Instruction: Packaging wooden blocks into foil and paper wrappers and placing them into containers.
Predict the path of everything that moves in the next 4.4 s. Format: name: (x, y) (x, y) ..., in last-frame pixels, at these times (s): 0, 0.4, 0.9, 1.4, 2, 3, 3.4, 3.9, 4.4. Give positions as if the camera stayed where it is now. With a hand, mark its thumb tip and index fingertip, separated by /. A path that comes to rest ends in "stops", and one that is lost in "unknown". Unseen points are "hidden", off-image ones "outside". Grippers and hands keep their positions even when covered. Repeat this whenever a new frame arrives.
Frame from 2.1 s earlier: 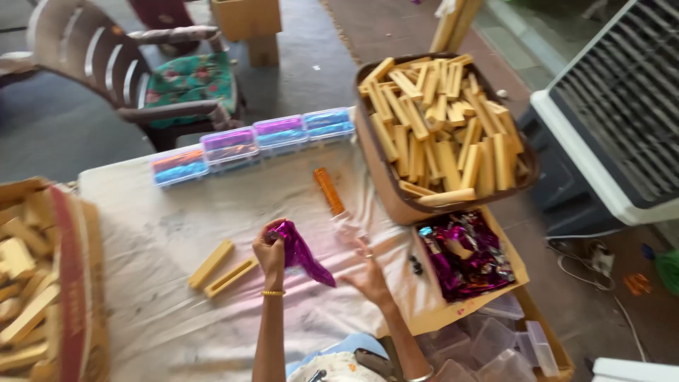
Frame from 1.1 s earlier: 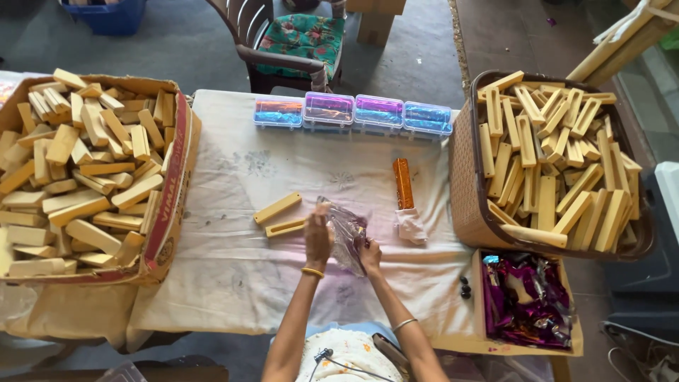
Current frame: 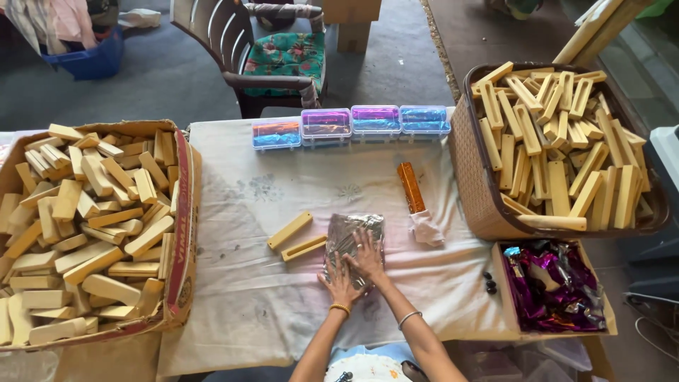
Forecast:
purple and silver foil wrapper: (354, 246) (355, 249) (367, 252) (365, 249) (368, 247) (336, 257) (332, 253) (332, 256) (336, 261)
flat wooden block with small hole: (290, 230) (290, 230) (281, 237) (296, 252) (299, 251) (329, 243) (323, 226) (324, 228) (322, 235)
slotted wooden block: (304, 248) (304, 248) (304, 248) (299, 258) (302, 257) (330, 248) (325, 233) (325, 236) (323, 242)
left hand: (373, 287)/(344, 253) (369, 298)/(344, 246) (369, 290)/(351, 257) (374, 307)/(352, 259) (377, 303)/(359, 256) (361, 290)/(328, 253) (358, 291)/(327, 253) (353, 289)/(328, 263) (360, 288)/(344, 262)
right hand: (345, 253)/(354, 230) (334, 241)/(340, 221) (301, 230)/(286, 218) (316, 251)/(307, 242) (319, 245)/(312, 240) (347, 247)/(344, 239) (342, 231)/(339, 220) (346, 231)/(340, 221) (339, 233)/(333, 225)

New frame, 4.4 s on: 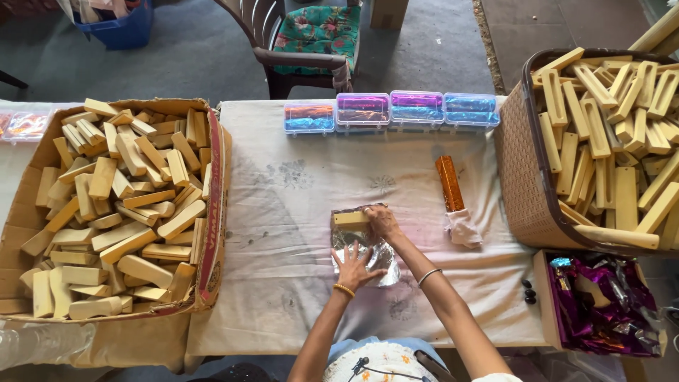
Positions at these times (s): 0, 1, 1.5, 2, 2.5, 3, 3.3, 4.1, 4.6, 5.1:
flat wooden block with small hole: (351, 218) (355, 211) (355, 211) (357, 212) (357, 220) (356, 222) (355, 222) (368, 222) hidden hidden
left hand: (388, 273)/(372, 246) (387, 283)/(374, 248) (388, 282)/(376, 248) (390, 283)/(377, 248) (391, 286)/(376, 248) (386, 266)/(371, 258) (363, 244)/(356, 239) (359, 221)/(358, 216) (356, 225)/(355, 220) (363, 231)/(354, 223)

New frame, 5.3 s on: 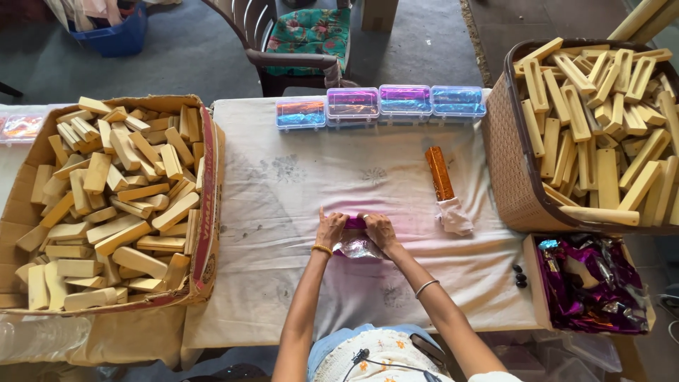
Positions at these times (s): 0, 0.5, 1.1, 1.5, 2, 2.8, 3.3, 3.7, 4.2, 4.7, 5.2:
purple and silver foil wrapper: (355, 231) (357, 229) (346, 225) (346, 227) (346, 229) (344, 228) (344, 229) (342, 229) (341, 229) (348, 221) (348, 224)
left hand: (348, 227)/(347, 218) (342, 219)/(346, 219) (353, 246)/(356, 236) (352, 224)/(356, 230) (348, 221)/(352, 229) (349, 225)/(354, 234) (361, 248)/(357, 243) (357, 246)/(349, 235) (358, 246)/(349, 236) (360, 250)/(352, 227) (361, 252)/(351, 219)
right hand: (367, 225)/(360, 214) (359, 227)/(361, 214) (362, 227)/(360, 215) (358, 229)/(358, 219) (361, 231)/(359, 220) (361, 233)/(358, 222) (363, 229)/(358, 223) (361, 231)/(356, 225) (360, 236)/(355, 228) (367, 224)/(361, 206) (372, 222)/(362, 208)

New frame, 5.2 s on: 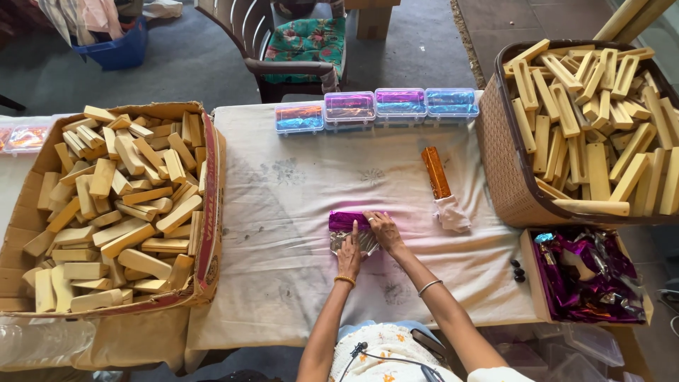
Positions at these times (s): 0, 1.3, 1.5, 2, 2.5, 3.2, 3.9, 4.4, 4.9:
purple and silver foil wrapper: (351, 226) (350, 231) (352, 231) (348, 228) (350, 232) (353, 228) (358, 229) (411, 169) (428, 165)
left hand: (365, 254)/(354, 221) (360, 248)/(361, 226) (358, 252)/(360, 226) (362, 250)/(357, 227) (359, 249)/(356, 236) (365, 252)/(359, 228) (362, 251)/(359, 243) stops
right hand: (375, 223)/(365, 209) (365, 230)/(364, 220) (363, 233)/(363, 222) (365, 231)/(362, 220) (366, 237)/(364, 229) (370, 235)/(365, 220) (373, 242)/(373, 232) (417, 192)/(417, 182) (401, 213)/(404, 199)

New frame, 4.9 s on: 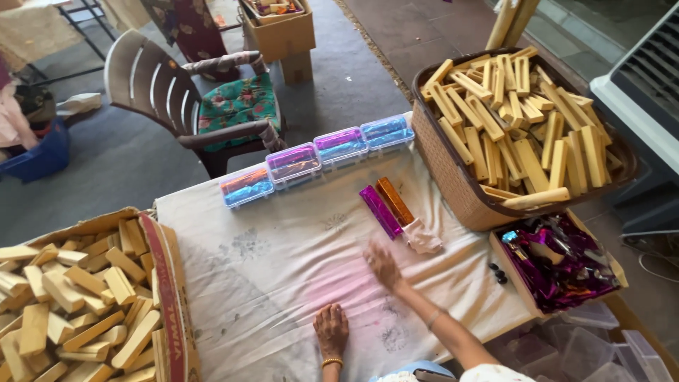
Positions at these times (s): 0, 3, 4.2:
clear hinged plastic box: hidden (671, 291) (348, 283)
left hand: (343, 311)/(336, 303) (362, 327)/(353, 314) (312, 307)/(318, 275)
right hand: (369, 255)/(368, 240) (609, 296)/(626, 286) (386, 271)/(379, 272)

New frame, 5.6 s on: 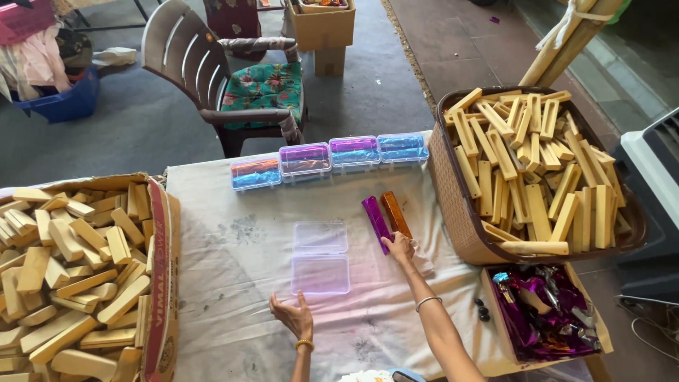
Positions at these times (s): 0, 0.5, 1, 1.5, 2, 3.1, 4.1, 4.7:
purple and silver foil wrapper: (377, 223) (372, 226) (334, 259) (321, 265) (321, 262) (315, 264) (325, 260) (325, 260)
orange foil-wrapped block: (396, 215) (396, 215) (396, 215) (396, 215) (396, 215) (396, 215) (396, 215) (383, 209)
left hand: (302, 291)/(271, 294) (315, 294)/(303, 280) (314, 294)/(305, 281) (315, 301)/(304, 281) (311, 294)/(305, 285) (307, 292)/(304, 286) (311, 292)/(309, 290) (312, 290)/(311, 289)
right hand: (381, 237)/(391, 235) (376, 242)/(390, 236) (354, 263)/(361, 250) (342, 268)/(343, 253) (339, 265)/(337, 248) (338, 256)/(334, 246) (398, 218)/(409, 214) (383, 229)/(395, 222)

